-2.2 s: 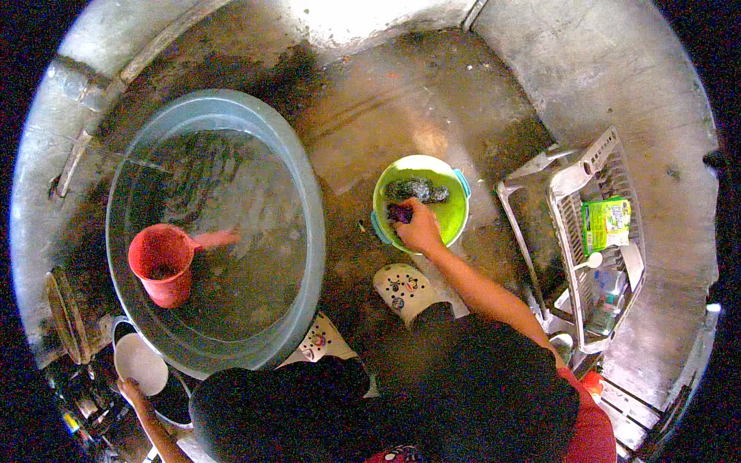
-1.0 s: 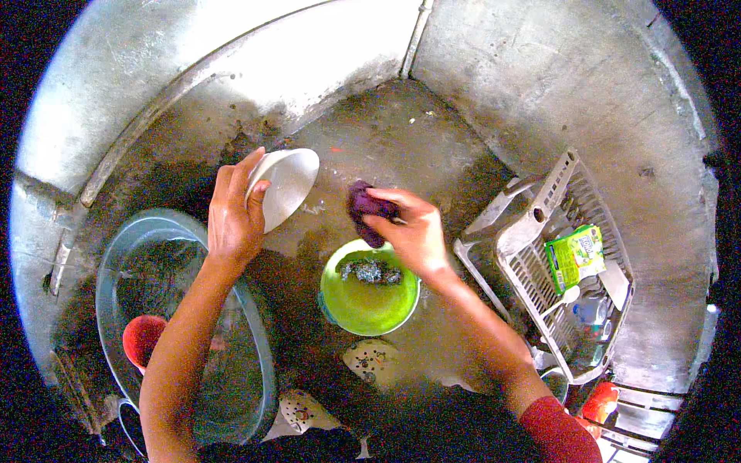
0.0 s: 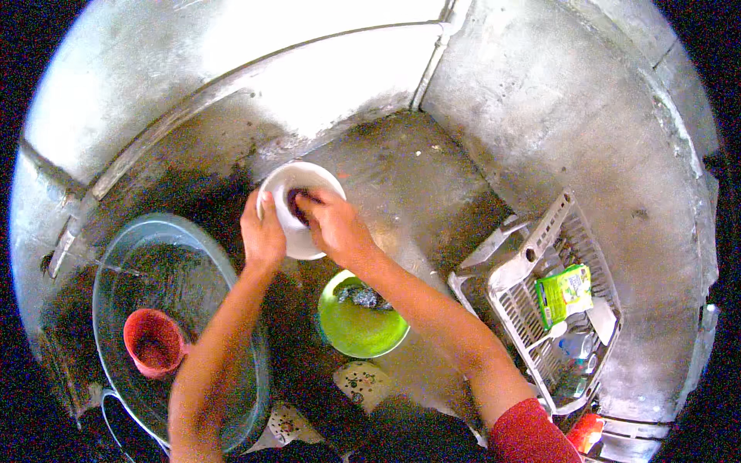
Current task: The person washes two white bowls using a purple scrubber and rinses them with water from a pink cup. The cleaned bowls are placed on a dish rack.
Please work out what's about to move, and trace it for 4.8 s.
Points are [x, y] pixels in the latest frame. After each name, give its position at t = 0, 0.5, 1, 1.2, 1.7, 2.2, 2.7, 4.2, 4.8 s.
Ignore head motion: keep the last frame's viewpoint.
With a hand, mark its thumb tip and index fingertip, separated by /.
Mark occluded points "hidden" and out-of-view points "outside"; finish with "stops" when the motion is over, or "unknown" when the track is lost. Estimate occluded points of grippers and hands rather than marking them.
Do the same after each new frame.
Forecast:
white bowl with rooster pattern: [301, 210] [352, 238] [335, 266] [356, 267] [342, 271] [365, 274] [351, 261] [343, 269] [335, 252]
purple scrubber: [300, 205] [321, 231] [333, 279] [331, 267] [343, 288] [356, 257] [333, 276] [349, 281] [321, 273]
left hand: [267, 189]/[272, 189] [306, 236]/[312, 233] [302, 259]/[305, 256] [316, 261]/[322, 258] [309, 264]/[308, 259] [335, 274]/[327, 263] [312, 258]/[315, 255] [314, 250]/[320, 255] [292, 250]/[308, 247]
right hand: [305, 213]/[295, 194] [333, 252]/[320, 234] [339, 287]/[324, 275] [339, 281]/[332, 273] [353, 289]/[340, 285] [366, 272]/[355, 262] [346, 290]/[333, 279] [357, 288]/[346, 283] [336, 276]/[323, 268]

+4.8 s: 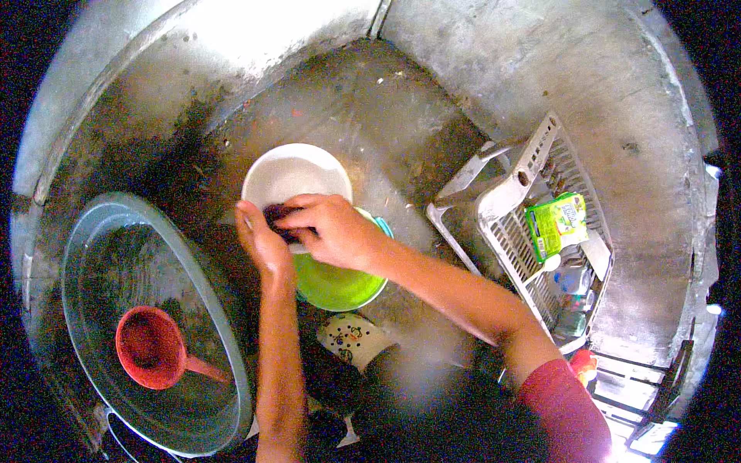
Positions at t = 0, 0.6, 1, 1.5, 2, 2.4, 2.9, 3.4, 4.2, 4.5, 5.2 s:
white bowl with rooster pattern: [296, 194] [312, 204] [303, 207] [340, 250] [339, 248] [341, 233] [322, 233] [311, 232] [345, 246] [352, 250] [339, 243]
purple scrubber: [282, 221] [287, 223] [391, 199] [344, 181] [350, 179] [374, 187] [325, 267] [348, 232] [357, 190] [324, 253] [383, 203]
left hand: [246, 200]/[265, 194] [264, 207]/[279, 209] [265, 216]/[282, 216] [339, 235]/[346, 221] [321, 243]/[354, 233] [310, 222]/[326, 221] [273, 233]/[298, 217] [272, 230]/[294, 212] [301, 231]/[323, 216] [300, 250]/[316, 236] [285, 227]/[299, 216]
right hand: [299, 222]/[284, 215] [300, 232]/[291, 228] [407, 174]/[388, 161] [329, 187]/[323, 185] [350, 158]/[325, 174] [370, 174]/[361, 187] [323, 268]/[312, 240] [335, 225]/[337, 189] [346, 197]/[346, 192] [320, 276]/[311, 252] [365, 191]/[355, 207]

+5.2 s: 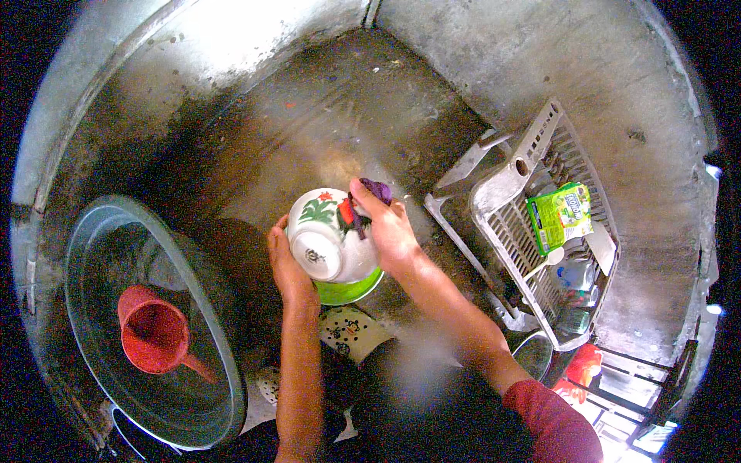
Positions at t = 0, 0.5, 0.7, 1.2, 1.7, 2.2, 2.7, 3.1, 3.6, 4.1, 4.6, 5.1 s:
white bowl with rooster pattern: [332, 236] [328, 261] [332, 256] [298, 246] [312, 249] [292, 249] [326, 246] [313, 228] [50, 174] [45, 223] [70, 210] [123, 163]
purple scrubber: [374, 194] [313, 252] [315, 228] [291, 272] [289, 241] [306, 254] [368, 178] [361, 263] [347, 266] stops
pink cup with handle: [153, 331] [153, 331] [153, 331] [153, 331] [153, 331] [153, 331] [153, 331] [153, 331] [153, 331] [135, 295] [137, 335] [113, 245]
left hand: [277, 221]/[292, 209] [258, 245]/[300, 227] [271, 267]/[313, 225] [239, 249]/[270, 211] [244, 249]/[276, 220] [233, 242]/[276, 213] [291, 264]/[292, 215] [267, 250]/[261, 185] unknown
right hand: [355, 183]/[346, 200] [303, 257]/[316, 243] [314, 256]/[320, 210] [306, 276]/[296, 264] [304, 247]/[298, 234] [306, 260]/[296, 250] [379, 195]/[377, 186] [360, 270]/[361, 255] [198, 369]/[195, 356] [168, 332]/[173, 318] [162, 362]/[169, 363] [185, 300]/[226, 318]

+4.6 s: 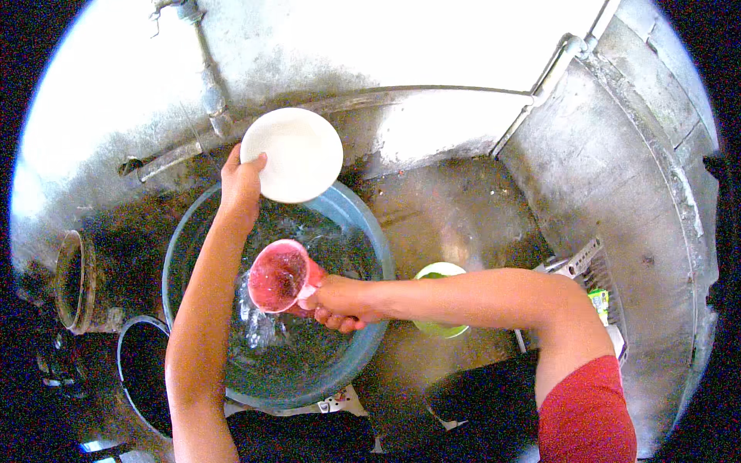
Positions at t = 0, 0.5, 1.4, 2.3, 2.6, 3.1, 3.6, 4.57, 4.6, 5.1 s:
white bowl with rooster pattern: [292, 155] [339, 162] [402, 203] [404, 187] [416, 192] [428, 195] [425, 192] [413, 180] [414, 181] [410, 177]
pink cup with handle: [285, 278] [437, 206] [458, 170] [468, 164] [456, 154] [475, 142] [465, 156] [455, 136] [456, 135] [450, 119]
left hand: [265, 155]/[260, 139] [314, 169]/[308, 148] [391, 195]/[397, 194] [391, 199]/[383, 195] [392, 181]/[389, 199] [405, 191]/[403, 197] [415, 197]/[415, 189] [397, 190]/[391, 169] [396, 189]/[391, 168] [393, 185]/[395, 186]
right hand: [300, 309]/[304, 313] [469, 248]/[489, 259] [476, 204]/[470, 210] [486, 204]/[484, 194] [478, 199]/[479, 189] [489, 182]/[491, 175] [490, 199]/[488, 188] [487, 184]/[490, 169] [488, 182]/[491, 166] [491, 175]/[496, 161]

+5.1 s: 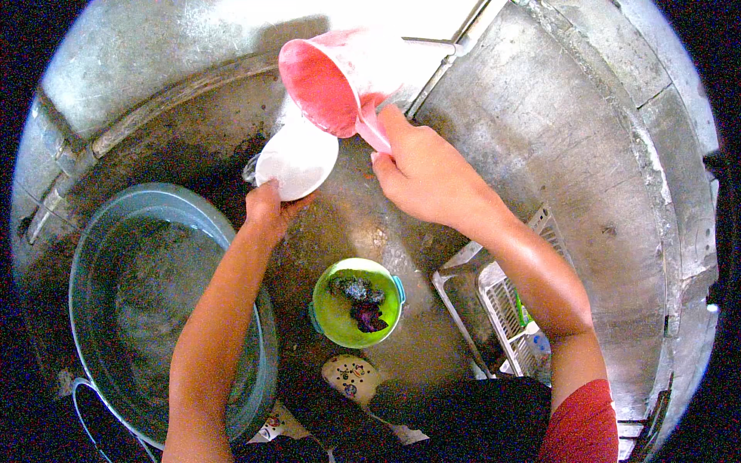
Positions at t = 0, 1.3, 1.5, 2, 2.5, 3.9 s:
white bowl with rooster pattern: [296, 161] [309, 160] [321, 159] [310, 155] [348, 178] [571, 307]
pink cup with handle: [333, 81] [162, 317] stops
left hand: [275, 176]/[281, 175] [297, 183]/[287, 167] [307, 192]/[297, 161] [284, 168]/[303, 156] [311, 153]/[330, 154] [329, 260]/[320, 240]
right hand: [384, 154]/[391, 131] [332, 144]/[316, 152] [343, 168]/[330, 157] [345, 167]/[335, 128] [380, 192]/[370, 152] [596, 299]/[588, 304]

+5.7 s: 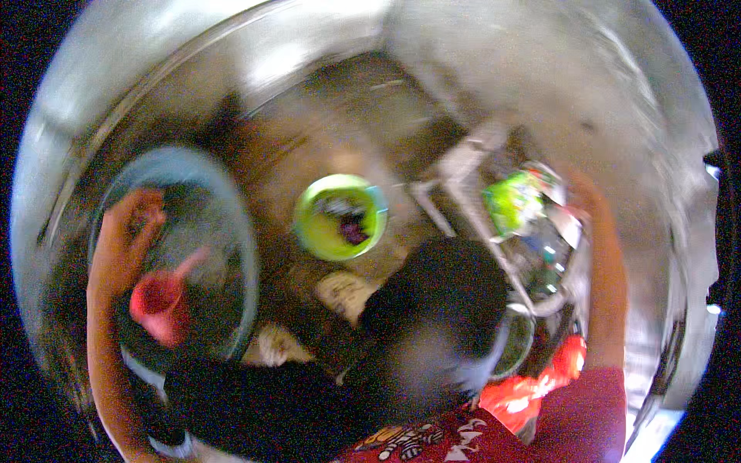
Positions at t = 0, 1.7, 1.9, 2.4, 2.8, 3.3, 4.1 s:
pink cup with handle: [161, 307] [161, 307] [161, 307] [161, 307] [161, 307] [166, 315] [139, 243]
white bowl: hidden [161, 387] [146, 393] [119, 400] [118, 390] [108, 352] [112, 294]
left hand: [160, 214]/[157, 201] [153, 396]/[143, 388] [137, 404]/[125, 392] [120, 416]/[103, 400] [117, 408]/[102, 399] [110, 378]/[99, 368] [109, 313]/[99, 303]
right hand: [569, 170]/[567, 173] [436, 149]/[444, 133] [436, 149]/[442, 132] [412, 159]/[418, 141] [233, 231]/[241, 213] [192, 305]/[206, 293] [164, 245]/[171, 241]

